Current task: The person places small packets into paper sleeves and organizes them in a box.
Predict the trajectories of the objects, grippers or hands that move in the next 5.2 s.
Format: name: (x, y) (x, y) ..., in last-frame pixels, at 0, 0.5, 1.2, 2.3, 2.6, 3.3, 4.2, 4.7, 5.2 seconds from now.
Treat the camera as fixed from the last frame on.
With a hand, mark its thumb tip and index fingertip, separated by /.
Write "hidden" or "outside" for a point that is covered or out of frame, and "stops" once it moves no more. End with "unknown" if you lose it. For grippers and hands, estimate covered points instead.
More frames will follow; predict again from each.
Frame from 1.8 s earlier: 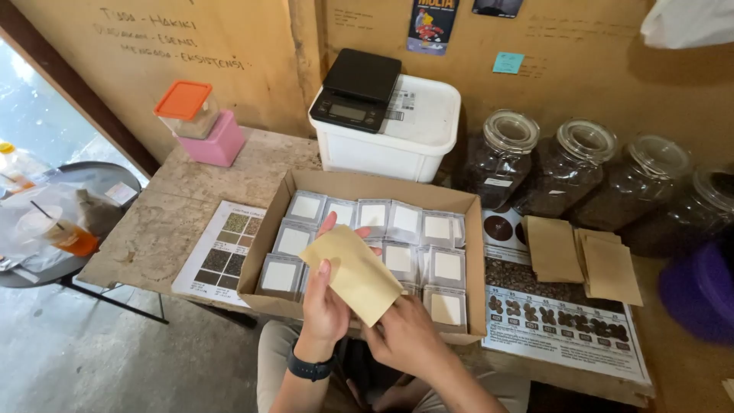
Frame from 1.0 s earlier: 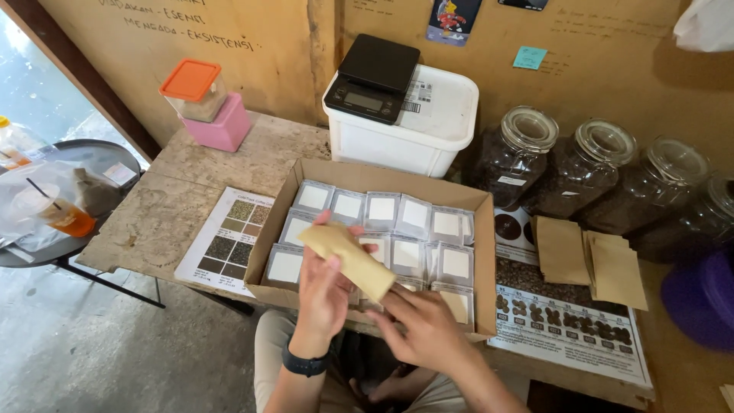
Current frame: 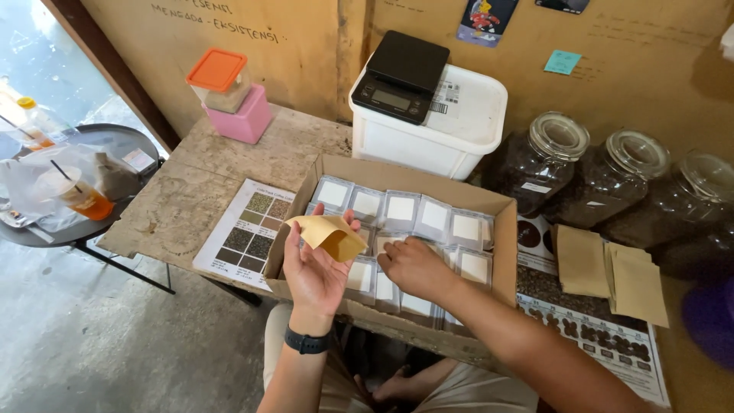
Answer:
kraft paper sleeve: (328, 234) (331, 232) (332, 231) (331, 232) (332, 232) (338, 233) (357, 244) (405, 247) (408, 271)
white drip coffee packet: (390, 245) (425, 217) (400, 256) (353, 252) (349, 251) (341, 249) hidden hidden hidden
left hand: (293, 225)/(321, 208) (295, 223)/(319, 207) (301, 225)/(321, 209) (297, 226)/(323, 210) (296, 226)/(326, 210) (299, 228)/(328, 214) (315, 229)/(353, 216) (376, 252)/(388, 241) (411, 282)/(410, 260)
right hand: (389, 262)/(390, 262) (443, 199)/(428, 206) (394, 260)/(420, 264) (367, 257)/(368, 263) (364, 254)/(356, 262) (351, 260)/(354, 244) (381, 252)/(392, 245) (429, 232)/(452, 204) (411, 273)/(401, 258)

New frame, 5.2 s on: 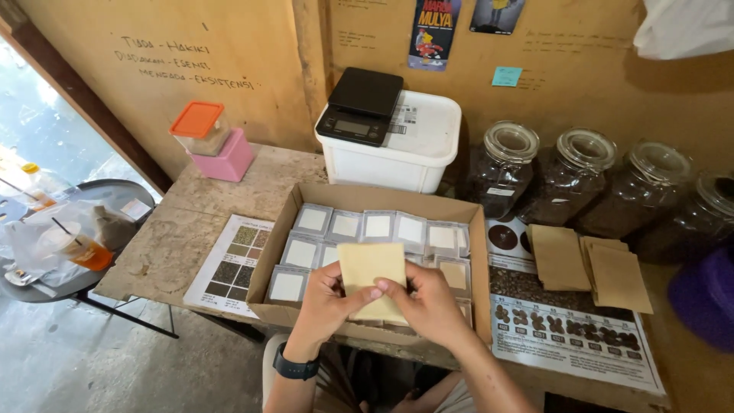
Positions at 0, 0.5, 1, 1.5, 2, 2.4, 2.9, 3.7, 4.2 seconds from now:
kraft paper sleeve: (373, 280) (407, 305) (486, 344) (600, 364) outside outside outside outside outside
left hand: (380, 291)/(378, 271) (389, 276)/(370, 304) (438, 294)/(422, 322) (544, 355)/(524, 361) (519, 336)/(508, 339) (491, 326)/(480, 323) unknown
right hand: (379, 282)/(372, 271) (420, 279)/(429, 310) (489, 320)/(484, 346) (573, 385)/(562, 379) outside outside outside (667, 361)/(666, 347) (563, 299)/(554, 277)

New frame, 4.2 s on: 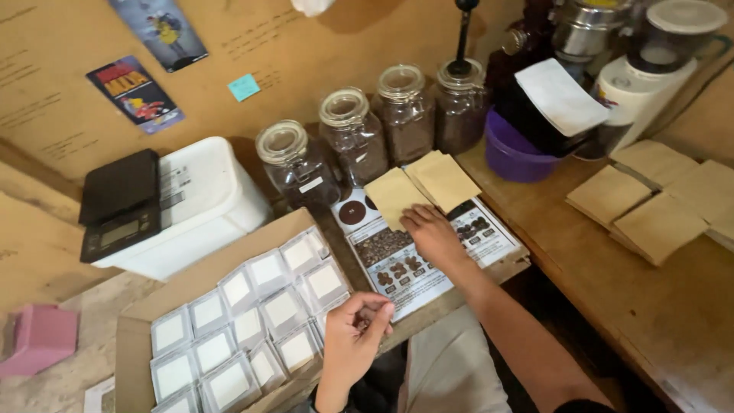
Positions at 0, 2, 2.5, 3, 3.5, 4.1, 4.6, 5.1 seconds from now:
kraft paper sleeve: (397, 196) (307, 310) (311, 307) (319, 309) (267, 327) (257, 345) (257, 351) (261, 351)
right hand: (419, 231)/(401, 220) (319, 306)/(320, 291) (319, 304)/(322, 290) (327, 310)/(332, 293) (309, 359)/(297, 348) (291, 371)/(279, 352) (291, 374)/(277, 362) (299, 372)/(287, 365)

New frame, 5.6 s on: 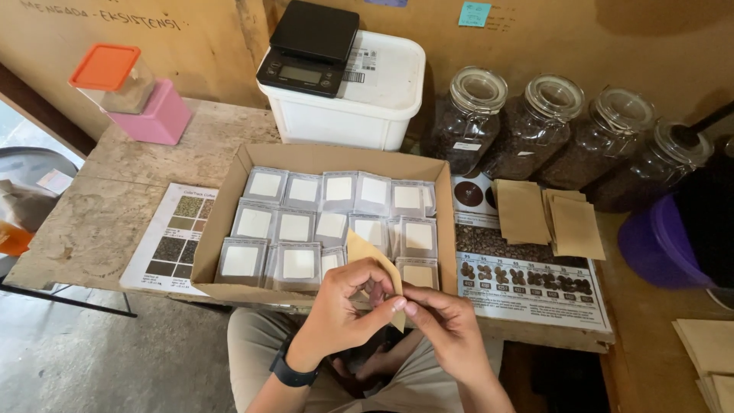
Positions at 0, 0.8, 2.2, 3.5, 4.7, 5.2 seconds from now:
kraft paper sleeve: (376, 264) (376, 270) (343, 320) (333, 281) (300, 235) (301, 237)
left hand: (404, 297)/(392, 299) (405, 304)/(387, 306) (380, 347)/(380, 350) (325, 265)/(321, 222) (261, 221)/(289, 207) (262, 224)/(289, 211)
right hand: (405, 306)/(396, 290) (406, 311)/(395, 296) (385, 348)/(391, 334) (351, 329)/(348, 314) (413, 285)/(409, 259) (419, 285)/(420, 270)

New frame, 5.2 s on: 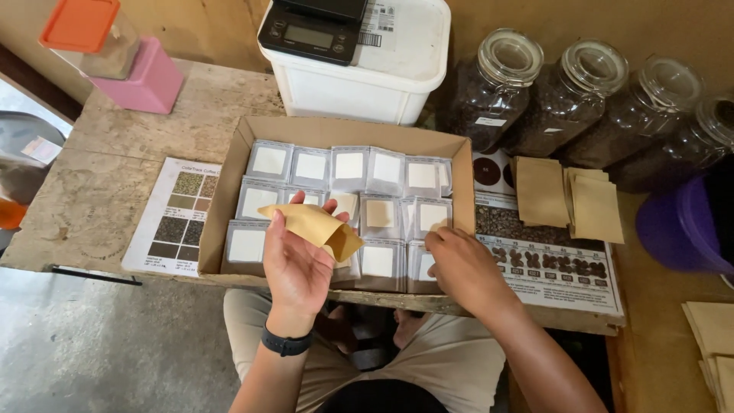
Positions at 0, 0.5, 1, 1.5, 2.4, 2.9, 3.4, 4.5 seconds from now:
white drip coffee packet: (425, 266) (425, 266) (424, 265) (423, 261) (434, 232) (387, 265) (363, 259) (325, 258)
right hand: (434, 272)/(435, 257) (435, 259)/(440, 266) (434, 279)/(437, 272) (428, 260)/(426, 265) (437, 246)/(430, 209) (383, 272)/(400, 266) (376, 268)/(378, 271) (335, 260)/(331, 257)

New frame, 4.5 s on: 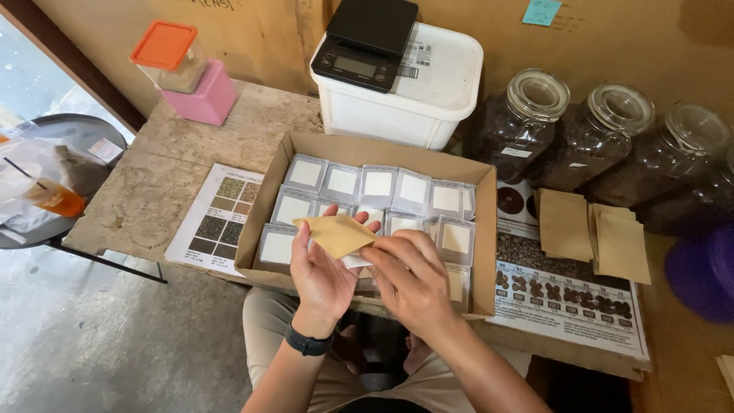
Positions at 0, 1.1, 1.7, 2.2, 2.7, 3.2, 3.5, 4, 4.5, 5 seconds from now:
kraft paper sleeve: (336, 234) (350, 240) (387, 258) (426, 308) (513, 331) (581, 356) (646, 388) outside outside outside
left hand: (302, 225)/(337, 209) (308, 233)/(344, 222) (396, 279)/(385, 242) (418, 272)/(390, 298) (491, 303)/(493, 286) (545, 370)/(539, 358) (546, 367)/(547, 357) (510, 351)/(510, 333) (505, 349)/(501, 329) (499, 349)/(498, 331)
right hand: (368, 257)/(364, 255) (390, 258)/(382, 253) (401, 254)/(402, 239) (445, 288)/(437, 300) (524, 351)/(512, 337) (598, 391)/(588, 378) outside/(638, 406) outside outside outside

